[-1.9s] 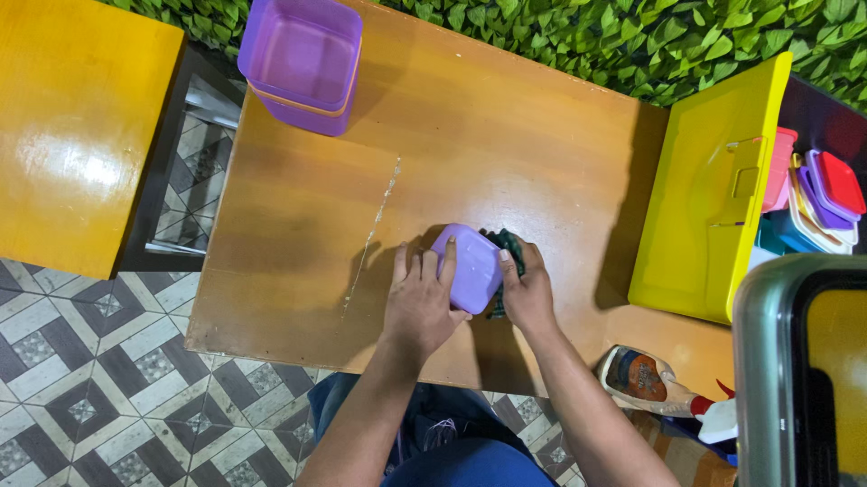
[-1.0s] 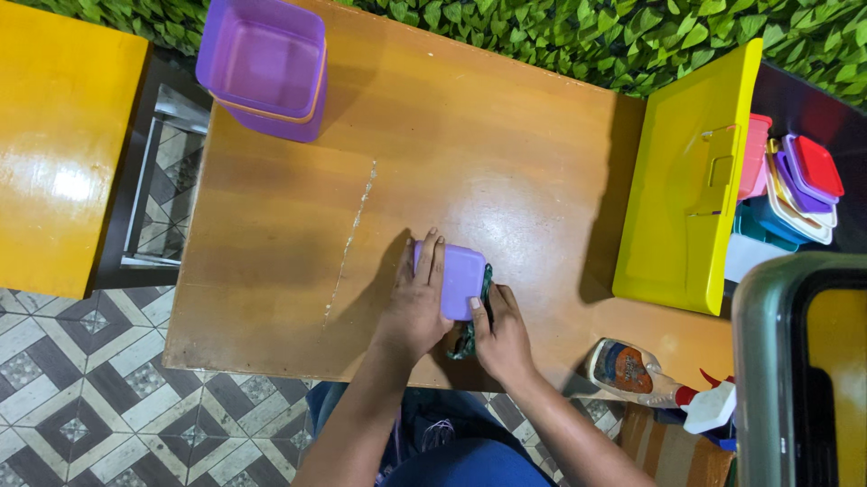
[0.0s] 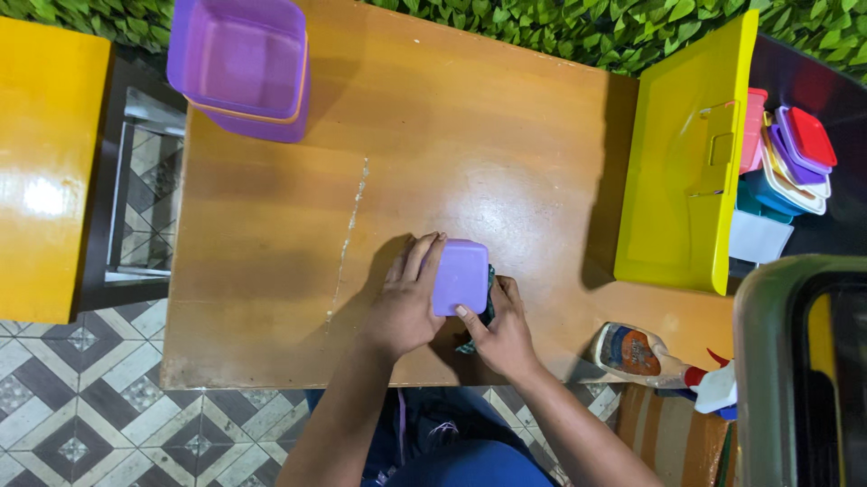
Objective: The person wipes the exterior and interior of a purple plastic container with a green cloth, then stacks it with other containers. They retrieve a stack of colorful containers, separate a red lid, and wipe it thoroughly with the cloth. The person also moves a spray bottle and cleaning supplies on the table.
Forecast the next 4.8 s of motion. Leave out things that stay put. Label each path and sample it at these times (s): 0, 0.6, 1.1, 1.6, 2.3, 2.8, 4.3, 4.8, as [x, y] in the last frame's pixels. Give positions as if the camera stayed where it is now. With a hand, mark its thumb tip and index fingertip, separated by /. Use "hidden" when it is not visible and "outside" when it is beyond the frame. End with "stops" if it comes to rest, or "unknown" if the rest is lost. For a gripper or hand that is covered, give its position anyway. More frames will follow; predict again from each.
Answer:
light purple plastic container: [459, 277] [449, 274] [442, 273] [442, 280] [440, 269] [447, 271] [449, 271] [446, 264]
green patterned cloth: [484, 306] [480, 292] [475, 290] [477, 291] [474, 288] [483, 267] [471, 320] [469, 306]
left hand: [442, 302]/[440, 237] [437, 312]/[413, 237] [430, 322]/[408, 237] [431, 313]/[412, 243] [437, 314]/[402, 233] [440, 327]/[407, 259] [448, 300]/[430, 230] [437, 301]/[412, 221]
right hand: [456, 307]/[472, 276] [488, 259]/[480, 260] [478, 260]/[477, 250] [469, 273]/[475, 258] [455, 269]/[470, 255] [463, 257]/[477, 248] [477, 292]/[474, 294] [468, 278]/[472, 276]

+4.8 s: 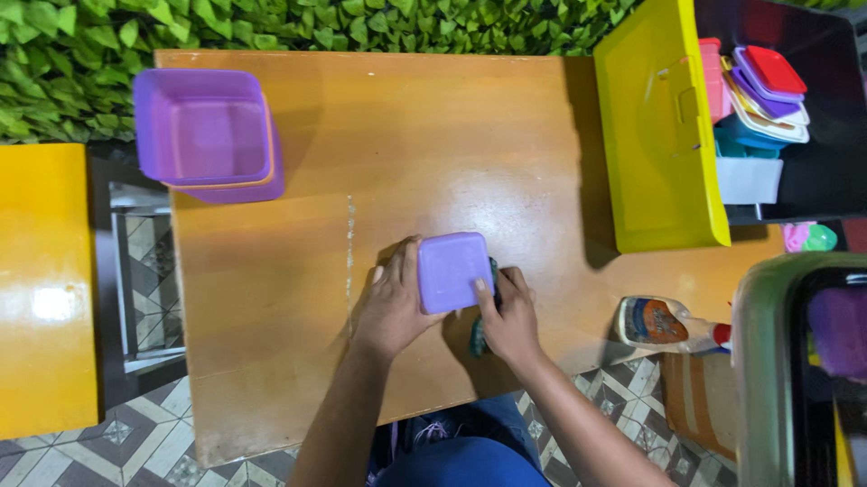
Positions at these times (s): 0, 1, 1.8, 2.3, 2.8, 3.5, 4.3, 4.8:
light purple plastic container: [454, 272] [453, 266] [459, 266] [450, 270] [457, 269] [460, 268] [455, 274] [470, 284]
green patterned cloth: [485, 308] [444, 258] [465, 274] [485, 267] [479, 284] [486, 267] [497, 323] [514, 286]
left hand: [453, 310]/[413, 238] [433, 291]/[410, 238] [429, 286]/[415, 233] [451, 305]/[409, 239] [447, 291]/[411, 236] [449, 291]/[418, 239] [462, 320]/[413, 241] [456, 271]/[435, 310]
right hand: [479, 281]/[482, 279] [448, 280]/[434, 250] [465, 291]/[456, 277] [484, 289]/[477, 268] [481, 312]/[468, 290] [485, 283]/[477, 259] [505, 295]/[494, 287] [507, 269]/[510, 272]

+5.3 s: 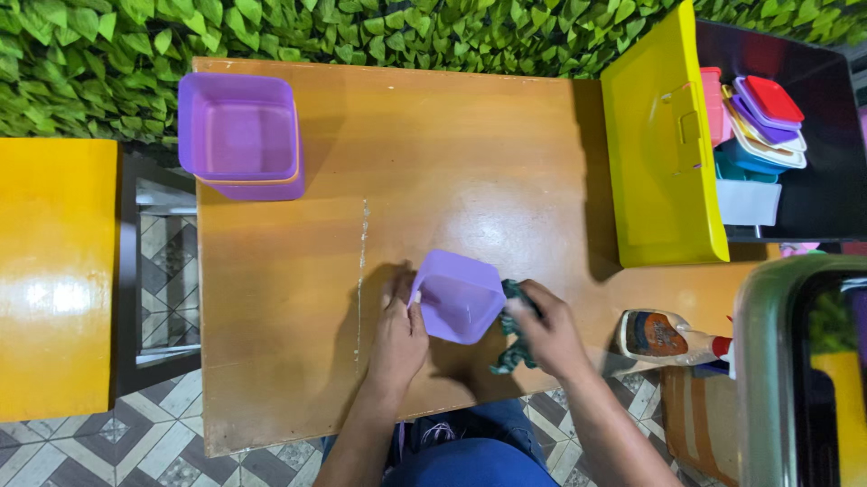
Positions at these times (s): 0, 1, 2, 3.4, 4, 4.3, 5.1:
light purple plastic container: [457, 296] [434, 324] [436, 277] [445, 288] [456, 311] [468, 309] [466, 324]
green patterned cloth: [515, 326] [475, 314] [439, 284] [417, 307] [455, 336] [447, 336] [468, 356]
left hand: [418, 295]/[413, 264] [411, 297]/[419, 290] [440, 328]/[400, 261] [427, 324]/[390, 281] [439, 353]/[432, 269] [419, 333]/[399, 269] [450, 370]/[439, 281]
right hand: [507, 303]/[503, 306] [482, 313]/[474, 293] [441, 269]/[448, 247] [408, 328]/[407, 289] [481, 353]/[444, 330] [448, 372]/[438, 309] [486, 372]/[456, 355]

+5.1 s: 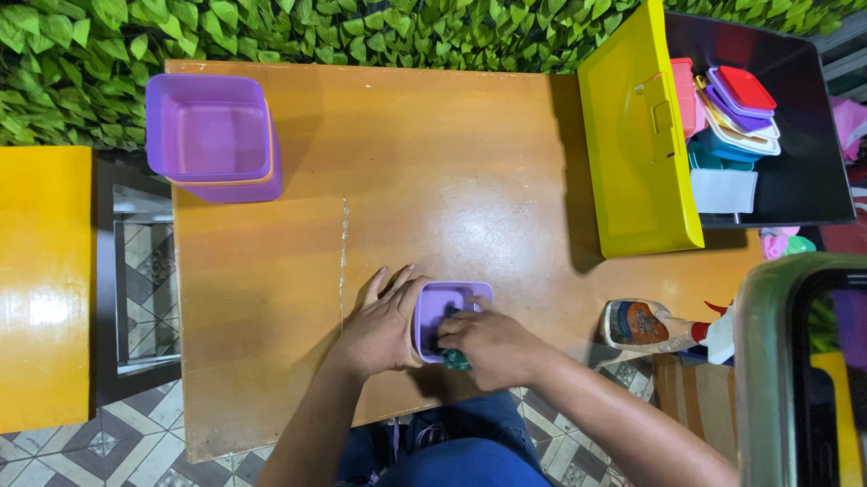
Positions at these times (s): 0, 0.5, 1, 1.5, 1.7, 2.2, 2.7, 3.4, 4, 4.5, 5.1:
light purple plastic container: [452, 321] [457, 297] [444, 302] [439, 307] [439, 307] [443, 306] [443, 307] [442, 300] [441, 296] [436, 296] [351, 324]
green patterned cloth: [455, 352] [431, 322] [420, 323] [442, 330] [449, 321] [545, 250] [546, 252] [534, 258] stops
left hand: [438, 367]/[425, 278] [438, 355]/[402, 283] [426, 347]/[395, 272] [436, 342]/[400, 272] [435, 349]/[401, 272] [443, 346]/[396, 272] [445, 344]/[396, 272] [309, 359]/[270, 323] [292, 353]/[273, 322] [298, 349]/[256, 318] [334, 374]/[294, 324]
right hand: [474, 367]/[444, 351] [430, 340]/[429, 307] [410, 346]/[414, 315] [452, 346]/[432, 320] [462, 345]/[445, 315] [543, 284]/[540, 243] [514, 284]/[525, 249] [484, 322]/[485, 287] [477, 306]/[474, 282] [473, 307]/[468, 284] [393, 339]/[396, 308]

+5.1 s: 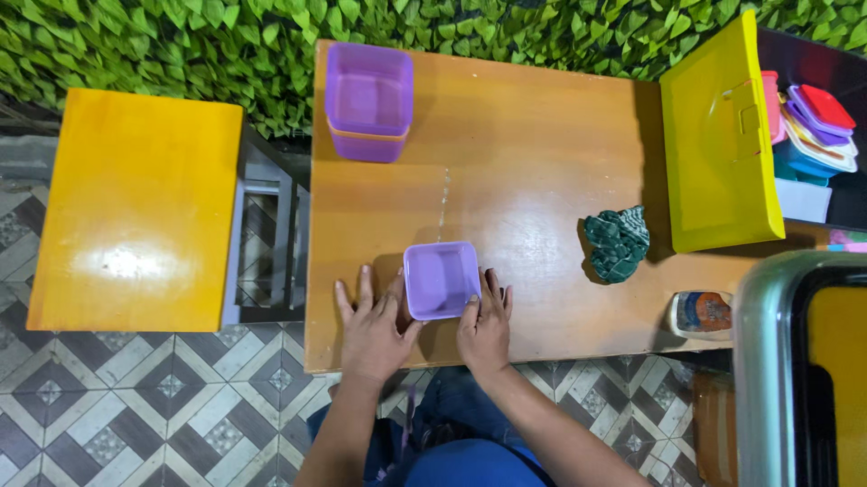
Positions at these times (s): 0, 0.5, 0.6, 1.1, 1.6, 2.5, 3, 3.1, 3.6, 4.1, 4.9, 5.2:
light purple plastic container: [442, 280] [373, 278] [365, 278] [357, 262] [355, 214] [365, 206] [363, 178] [367, 155] [352, 57] [355, 64] [370, 88] [369, 91]
stack of purple and orange containers: [368, 101] [368, 101] [368, 101] [368, 101] [368, 101] [368, 101] [368, 101] [368, 101] [368, 101] [368, 101] [374, 117] [373, 119]
left hand: [424, 320]/[395, 271] [363, 319]/[340, 276] [355, 320]/[337, 276] [354, 304]/[336, 259] [351, 266]/[335, 224] [354, 261]/[338, 222] [355, 261]/[336, 209] [358, 237]/[337, 184] [347, 143]/[317, 94] [347, 146]/[321, 100] [354, 175]/[327, 141] [346, 158]/[329, 140]
right hand: [476, 298]/[479, 273] [418, 297]/[424, 270] [407, 297]/[418, 269] [382, 309]/[419, 257] [379, 266]/[410, 212] [381, 262]/[415, 209] [400, 261]/[438, 196] [407, 241]/[446, 172] [385, 153]/[428, 77] [378, 150]/[423, 82] [386, 176]/[407, 147] [386, 165]/[399, 164]

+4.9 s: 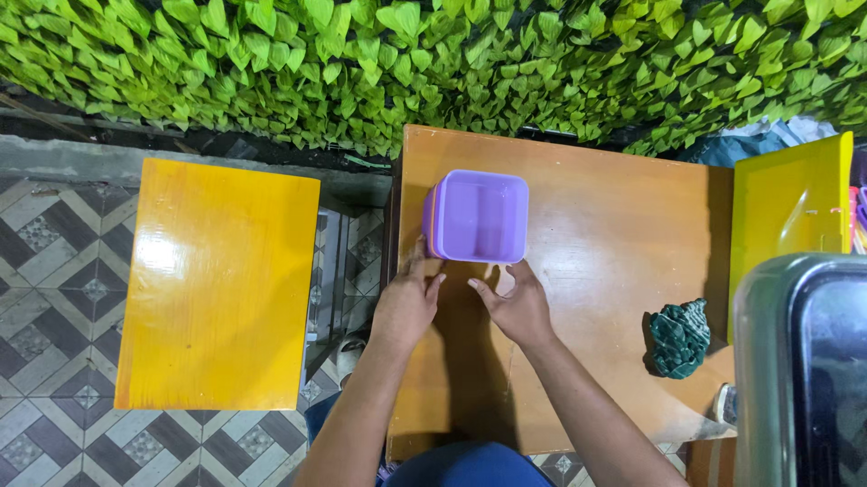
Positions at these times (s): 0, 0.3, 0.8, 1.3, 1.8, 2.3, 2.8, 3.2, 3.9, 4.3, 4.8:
light purple plastic container: [482, 216] [475, 210] [472, 182] stops
stack of purple and orange containers: [466, 221] [461, 216] [458, 188] stops
left hand: [440, 276]/[413, 236] [432, 257]/[413, 234] [428, 229]/[408, 212] [414, 234]/[408, 210] [424, 229]/[406, 214] [420, 252]/[399, 217] [432, 352]/[406, 314] [442, 391]/[416, 353] [449, 402]/[423, 362] stops
right hand: [474, 280]/[495, 249] [468, 261]/[479, 256] [467, 234]/[475, 226] [467, 230]/[475, 221] [464, 231]/[472, 221] [465, 246]/[488, 221] [466, 330]/[489, 287] [478, 370]/[501, 327] [487, 395]/[506, 354] [483, 397]/[500, 357] [483, 395]/[499, 355]

